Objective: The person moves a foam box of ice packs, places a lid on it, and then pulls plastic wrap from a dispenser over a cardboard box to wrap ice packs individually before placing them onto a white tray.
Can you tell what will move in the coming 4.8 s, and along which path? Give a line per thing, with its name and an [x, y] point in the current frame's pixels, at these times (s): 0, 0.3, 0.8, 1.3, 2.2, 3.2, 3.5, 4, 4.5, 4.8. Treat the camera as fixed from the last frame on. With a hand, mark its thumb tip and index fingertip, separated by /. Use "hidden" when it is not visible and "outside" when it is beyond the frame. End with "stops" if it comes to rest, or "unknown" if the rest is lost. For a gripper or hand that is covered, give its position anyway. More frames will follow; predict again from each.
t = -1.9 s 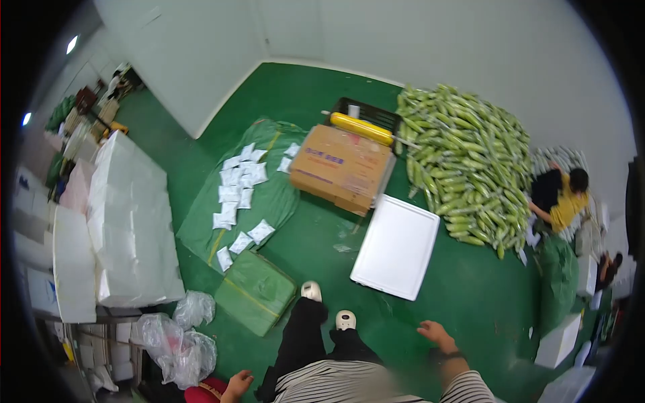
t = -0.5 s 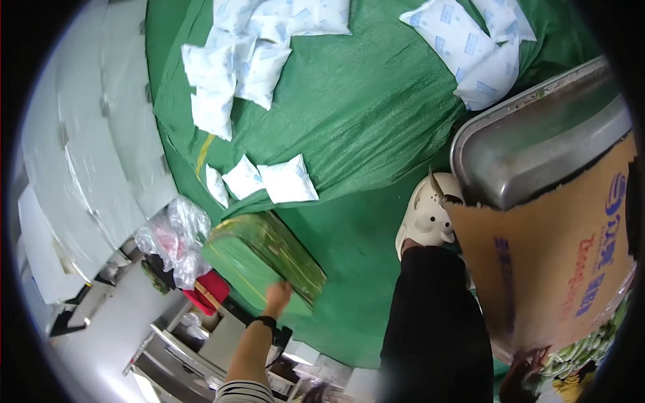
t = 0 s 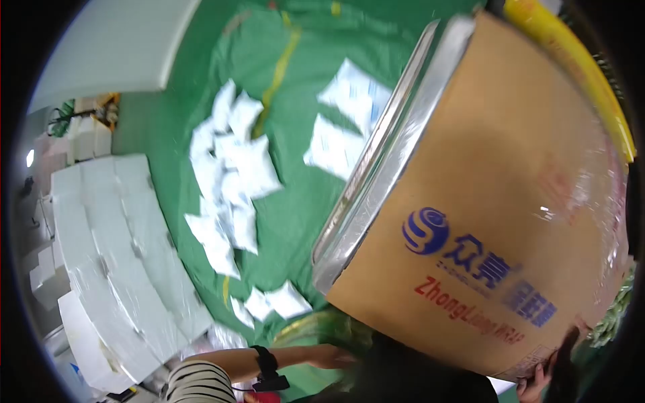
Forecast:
green wrapped foam box: [317, 348] [313, 330] stops
yellow plastic wrap roll: [579, 65] [579, 65] [579, 65] [579, 65] [579, 65] [579, 65] [579, 65] [608, 112] [577, 84] [577, 84]
white ice pack: [288, 300] [288, 300] hidden hidden [289, 309] outside [603, 309] [572, 333] stops
left hand: [349, 367]/[347, 367] [314, 319]/[308, 313] outside/[428, 402] [577, 195]/[578, 187] [301, 313]/[293, 291] outside unknown
right hand: [530, 374]/[541, 358] [521, 380]/[535, 373] [543, 390]/[558, 384] [602, 302]/[604, 298] [530, 373]/[529, 369] [519, 381]/[520, 380] [504, 379]/[505, 382] outside [593, 312]/[600, 302] [544, 362]/[583, 347]

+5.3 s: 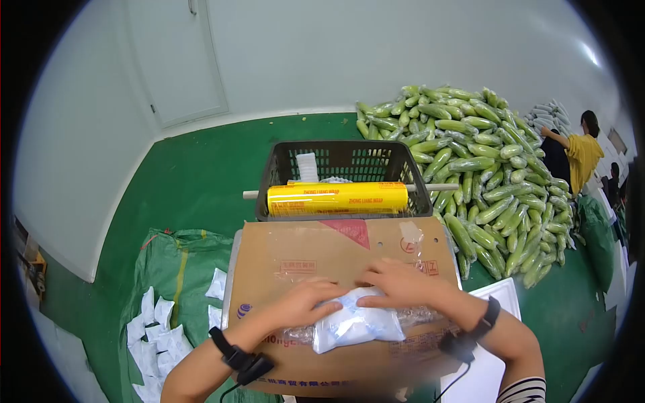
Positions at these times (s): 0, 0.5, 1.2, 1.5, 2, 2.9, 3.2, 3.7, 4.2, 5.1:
white ice pack: [357, 320] [361, 401] [403, 379] [440, 353] [504, 330] hidden hidden hidden hidden [470, 334]
white ice pack: [176, 348] [176, 348] [176, 348] [176, 348] [176, 348] [176, 348] [176, 348] [176, 344] [175, 341] [355, 285]
left hand: [340, 311]/[348, 293] [332, 285]/[338, 244] [308, 383]/[310, 359] outside/[429, 301] [281, 372]/[275, 344] [289, 269]/[288, 262] [258, 375]/[257, 373] [193, 348]/[163, 344] [163, 355]/[180, 326] outside
right hand: [363, 321]/[352, 296] outside/[338, 389] outside/[408, 392] outside/[442, 319] [498, 332]/[503, 329] [420, 259]/[418, 252] [450, 334]/[451, 337] [422, 372]/[424, 369] [417, 393]/[419, 377] [437, 393]/[446, 388]

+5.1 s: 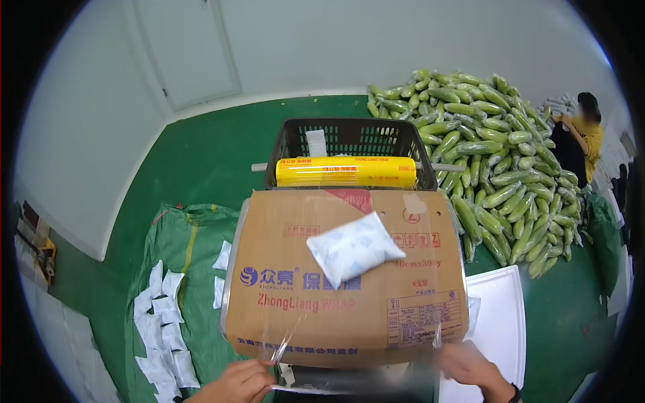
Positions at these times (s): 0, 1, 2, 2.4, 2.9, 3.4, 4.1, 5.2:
white ice pack: [355, 249] [344, 304] [391, 355] [357, 356] [514, 283] [484, 308] hidden hidden
left hand: [278, 385]/[273, 373] [320, 283]/[345, 267] [336, 311]/[331, 265] [329, 339]/[345, 315] [404, 349]/[420, 314] [292, 305]/[292, 273] [261, 275]/[256, 274] [234, 368]/[229, 349]
right hand: [432, 369]/[442, 364] [366, 315]/[349, 292] [413, 372]/[384, 346] [455, 382]/[430, 336] [509, 300]/[500, 288] [494, 309]/[490, 304] [423, 286]/[423, 267] [419, 343]/[421, 341]

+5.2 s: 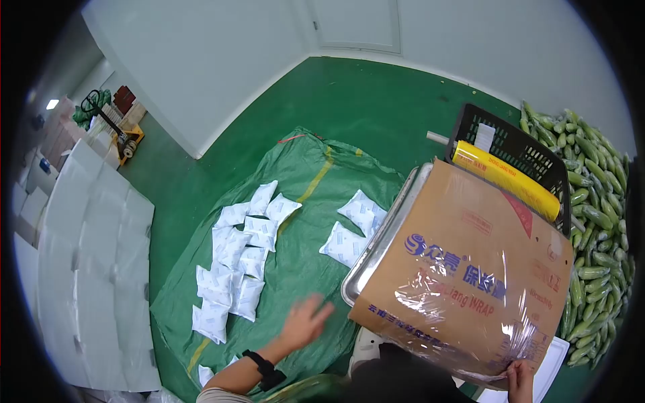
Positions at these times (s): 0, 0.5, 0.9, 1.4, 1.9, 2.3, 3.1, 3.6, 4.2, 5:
yellow plastic wrap roll: [506, 179] [506, 179] [506, 179] [506, 179] [524, 186] [508, 178] stops
white ice pack: [344, 245] [343, 247] [306, 274] [525, 257] [510, 276] [510, 276] [503, 299] [480, 393] [478, 379] [545, 376]
left hand: [321, 326]/[332, 306] [348, 264]/[357, 240] [315, 290]/[305, 249] [510, 292]/[546, 255] [429, 363]/[426, 352] [507, 213]/[501, 199] [509, 275]/[518, 259] [495, 250]/[515, 224] [477, 359]/[478, 339] [456, 328]/[469, 303]
right hand: [512, 368]/[511, 368] [511, 369]/[510, 371] [509, 372]/[508, 372] [506, 377]/[507, 375] outside [559, 279]/[560, 261] [513, 295]/[515, 265] outside/[472, 369] [530, 402]/[539, 366] [547, 382]/[546, 375]

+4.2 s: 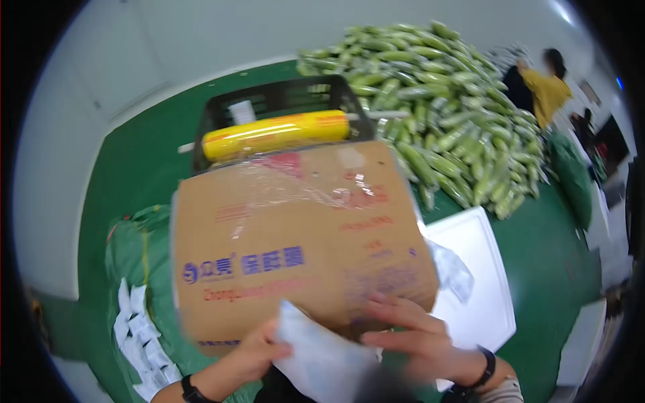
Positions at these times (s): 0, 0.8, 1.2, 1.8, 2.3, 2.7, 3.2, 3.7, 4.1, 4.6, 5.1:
white ice pack: [324, 358] [477, 256] [467, 263] stops
white ice pack: [124, 298] [124, 298] [124, 298] [124, 298] [124, 298] [124, 298] [124, 298] [124, 298] [124, 298] [128, 287] [163, 339]
white ice pack: [138, 298] [138, 298] [138, 298] [138, 298] [138, 298] [138, 298] [138, 298] [138, 298] [138, 298] [153, 292] [194, 355]
white ice pack: [122, 326] [122, 326] [122, 326] [122, 326] [122, 326] [122, 326] [122, 326] [123, 325] [156, 325] [181, 330] hidden
white ice pack: [142, 327] [142, 327] [142, 327] [142, 327] [142, 327] [142, 327] [142, 327] [142, 327] [178, 319] [207, 319] hidden
white ice pack: hidden hidden hidden hidden [139, 353] [139, 353] [138, 346] [146, 357] [185, 354] hidden hidden
white ice pack: [156, 354] [156, 354] [156, 354] [156, 354] [156, 354] [156, 354] [156, 354] [156, 354] [197, 367] hidden hidden
left hand: [292, 346]/[303, 315] [260, 324]/[254, 295] [228, 220]/[224, 206] [228, 367]/[218, 355] outside outside [133, 352]/[119, 345] [120, 327]/[117, 327] [159, 345]/[150, 338] [139, 277]/[132, 273] [185, 358]/[176, 347]
right hand: [381, 382]/[348, 338] [485, 257]/[478, 252] [391, 216]/[386, 189] [409, 289]/[411, 286] [403, 279]/[406, 278] [405, 267]/[408, 268] [408, 272]/[410, 274] [405, 277]/[407, 277] [400, 286]/[400, 279] [399, 290]/[404, 283] [393, 290]/[397, 288]

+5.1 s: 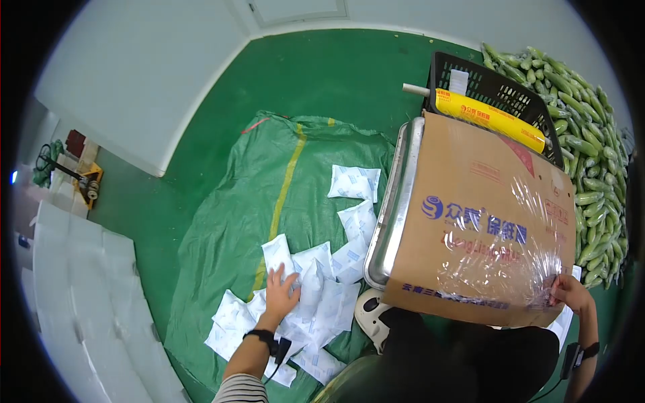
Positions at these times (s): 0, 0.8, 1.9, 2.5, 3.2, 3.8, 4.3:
white ice pack: [279, 258] [267, 214] [555, 236] [538, 214] [521, 240] [531, 336] [519, 305]
left hand: [300, 288]/[295, 272] [287, 221]/[259, 205] [464, 306]/[460, 301] [533, 202]/[546, 189] [524, 210]/[525, 190] [523, 188]/[528, 146] [529, 307]/[516, 279]
right hand: [552, 292]/[555, 291] [539, 314]/[547, 295] [575, 319]/[576, 312] [548, 244]/[553, 208] [534, 264]/[530, 223] [558, 339]/[529, 313] [602, 309]/[589, 280]

